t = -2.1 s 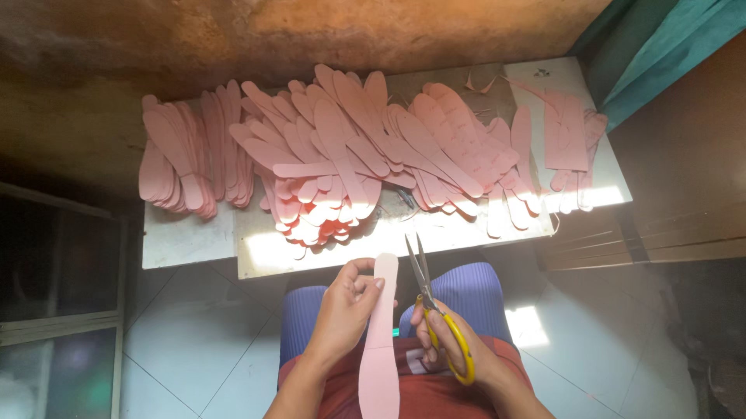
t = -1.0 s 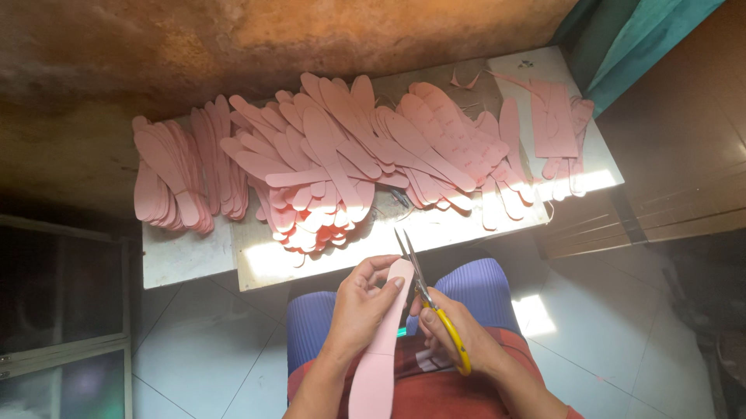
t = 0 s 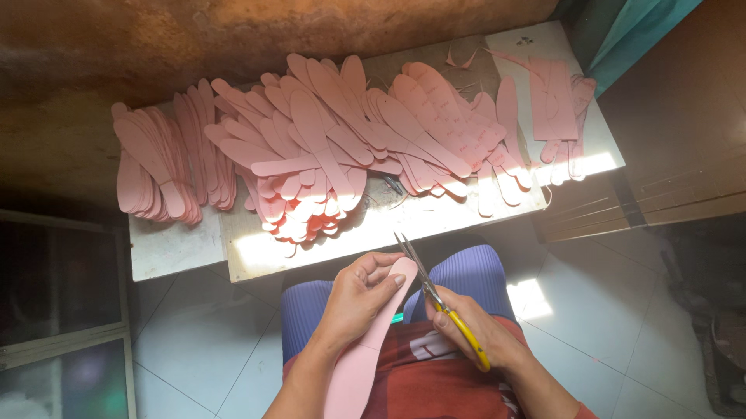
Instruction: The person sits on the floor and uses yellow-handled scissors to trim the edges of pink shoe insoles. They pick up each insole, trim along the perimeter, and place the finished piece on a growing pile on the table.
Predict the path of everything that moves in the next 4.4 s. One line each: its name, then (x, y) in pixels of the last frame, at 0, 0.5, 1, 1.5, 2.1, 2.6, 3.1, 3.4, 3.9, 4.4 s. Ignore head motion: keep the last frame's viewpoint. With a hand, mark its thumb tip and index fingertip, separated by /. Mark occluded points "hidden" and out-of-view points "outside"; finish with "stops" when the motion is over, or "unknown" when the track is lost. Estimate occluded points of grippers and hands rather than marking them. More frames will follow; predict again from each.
yellow-handled scissors: (438, 300) (441, 301) (442, 304) (443, 303) (443, 299) (443, 277) stops
pink shoe insole: (367, 345) (367, 345) (367, 346) (367, 346) (368, 341) (347, 266) (348, 279) (348, 281) (343, 280) (339, 278)
left hand: (400, 277)/(404, 260) (401, 278)/(403, 260) (403, 278)/(405, 260) (404, 279)/(406, 261) (404, 276)/(409, 257) (416, 239)/(414, 223) (414, 252)/(422, 248) (412, 255)/(410, 238) (412, 255)/(411, 242) (410, 257)/(410, 244)
right hand: (434, 314)/(439, 319) (433, 312)/(445, 320) (436, 316)/(446, 321) (435, 316)/(446, 321) (441, 309)/(444, 320) (436, 280)/(429, 295) (446, 286)/(424, 294) (446, 287)/(425, 297) (442, 287)/(423, 294) (439, 288)/(430, 298)

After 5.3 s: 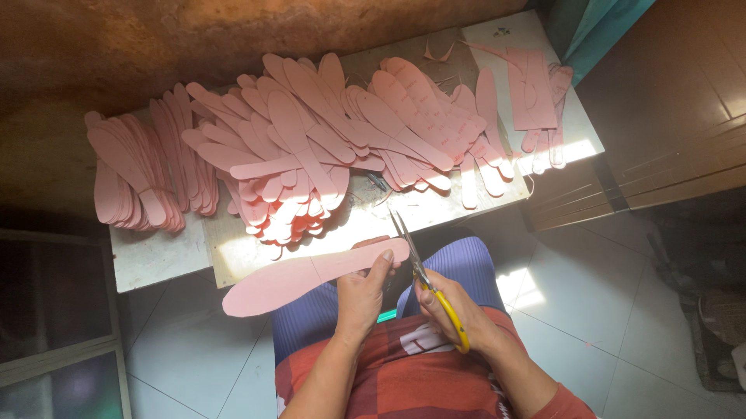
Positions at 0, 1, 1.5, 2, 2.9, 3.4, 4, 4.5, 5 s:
yellow-handled scissors: (425, 280) (425, 280) (408, 286) (410, 285) (418, 295) (417, 288) (421, 286) stops
pink shoe insole: (315, 270) (309, 257) (259, 183) (257, 145) (267, 123) stops
pink shoe insole: (403, 133) (403, 133) (403, 133) (403, 133) (398, 130) (407, 107) (379, 326) (384, 333) (403, 334)
left hand: (389, 253)/(388, 242) (382, 251)/(384, 242) (324, 211)/(329, 218) (315, 182)/(321, 196) (447, 174)/(448, 161) (463, 102)/(471, 80) (385, 263)/(384, 239) (399, 269)/(400, 249) (401, 270)/(403, 253)
right hand: (422, 293)/(423, 302) (419, 286)/(418, 300) (405, 288)/(415, 313) (410, 284)/(415, 310) (413, 295)/(421, 318) (410, 289)/(416, 312) (422, 292)/(406, 297) (419, 297)/(414, 300) (414, 295)/(402, 281)

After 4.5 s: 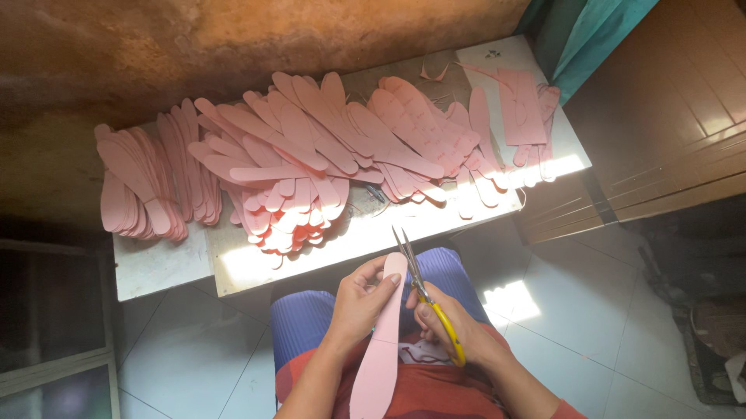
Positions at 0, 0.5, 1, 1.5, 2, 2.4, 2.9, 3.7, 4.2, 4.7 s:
pink shoe insole: (382, 340) (401, 341) (406, 344) (396, 346) (391, 348) (391, 350) (391, 351) (379, 351) (364, 348) (337, 298)
left hand: (397, 277)/(398, 258) (399, 278)/(401, 262) (402, 278)/(402, 262) (398, 279)/(399, 262) (395, 282)/(397, 262) (395, 283)/(393, 265) (396, 282)/(396, 263) (397, 290)/(400, 262) (393, 286)/(400, 264) (396, 256)/(391, 236)
right hand: (417, 304)/(412, 308) (412, 302)/(400, 289) (415, 301)/(400, 284) (419, 306)/(403, 299) (422, 309)/(412, 315) (414, 309)/(416, 314) (417, 308)/(418, 316) (431, 312)/(426, 316) (431, 311)/(429, 323) (420, 294)/(405, 303)

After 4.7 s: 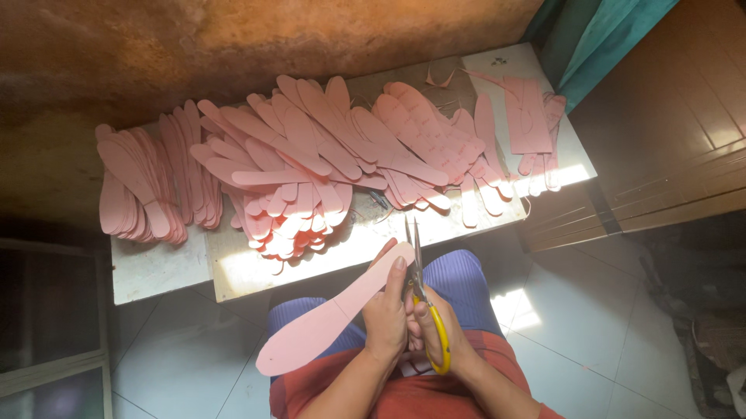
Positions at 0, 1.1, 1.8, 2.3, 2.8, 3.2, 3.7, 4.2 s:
pink shoe insole: (338, 306) (338, 311) (328, 297) (327, 294) (327, 269) (329, 270) (328, 265) (328, 252)
left hand: (398, 264)/(393, 243) (400, 269)/(397, 249) (404, 273)/(405, 255) (402, 276)/(403, 259) (400, 264)/(396, 255) (403, 268)/(403, 262) (402, 271)/(399, 262) (398, 274)/(395, 262)
right hand: (423, 303)/(407, 312) (430, 307)/(407, 313) (434, 314)/(414, 314) (433, 315)/(418, 317) (418, 309)/(414, 315) (429, 309)/(413, 312) (426, 312)/(416, 315) (425, 316)/(413, 318)

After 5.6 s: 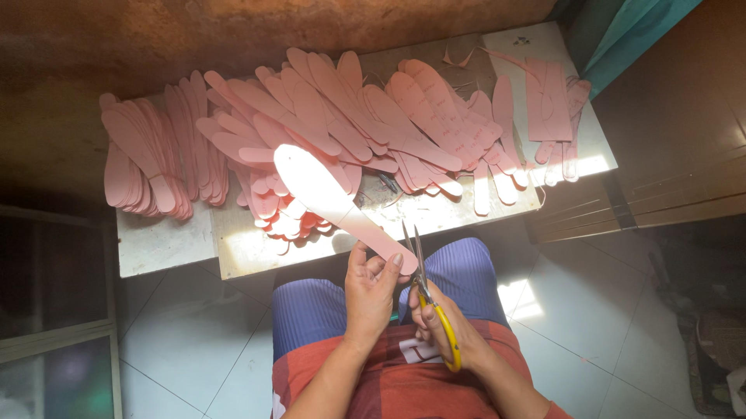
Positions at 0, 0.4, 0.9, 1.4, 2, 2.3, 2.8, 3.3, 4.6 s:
yellow-handled scissors: (427, 297) (427, 297) (425, 297) (429, 294) (427, 290) (425, 288) (422, 289) (421, 288) (404, 289)
pink shoe insole: (342, 211) (343, 209) (347, 205) (356, 201) (353, 197) (357, 193) (355, 191) (356, 193) (328, 161)
left hand: (398, 258)/(383, 235) (399, 258)/(386, 235) (398, 258)/(385, 234) (403, 255)/(390, 231) (398, 250)/(388, 229) (397, 250)/(388, 228) (394, 252)/(385, 225) (392, 250)/(384, 224) (357, 213)/(344, 184)
right hand: (429, 308)/(412, 306) (430, 311)/(417, 309) (429, 311)/(418, 313) (433, 307)/(421, 309) (427, 301)/(421, 306) (425, 299)/(420, 305) (419, 302)/(416, 305) (414, 298)/(419, 307) (400, 293)/(405, 311)

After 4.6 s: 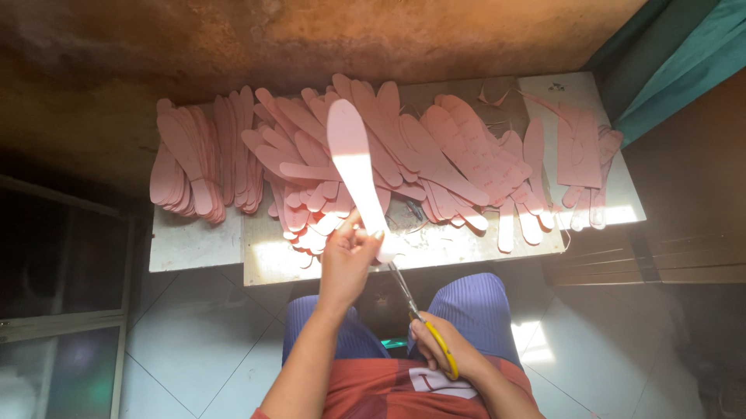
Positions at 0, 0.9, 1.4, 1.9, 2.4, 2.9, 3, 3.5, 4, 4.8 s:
yellow-handled scissors: (417, 315) (422, 314) (418, 309) (428, 301) (427, 320) stops
pink shoe insole: (360, 182) (343, 159) stops
pink shoe insole: (439, 163) (429, 161) (461, 152) (370, 330) (377, 364) (411, 363) (411, 364) (415, 366) stops
left hand: (382, 235)/(371, 205) (459, 210)/(471, 196) (453, 129)/(457, 101) (390, 261)/(391, 247) (407, 288)/(409, 280) (407, 282)/(405, 270) (407, 284)/(406, 272) (408, 285)/(407, 277) stops
right hand: (413, 319)/(416, 338) (406, 316)/(413, 330) (407, 317)/(411, 327) (429, 304)/(413, 316) (430, 344)/(404, 319) (424, 342)/(410, 313) (423, 338)/(410, 311) (422, 342)/(408, 312) (422, 339)/(405, 310) (420, 334)/(406, 316)

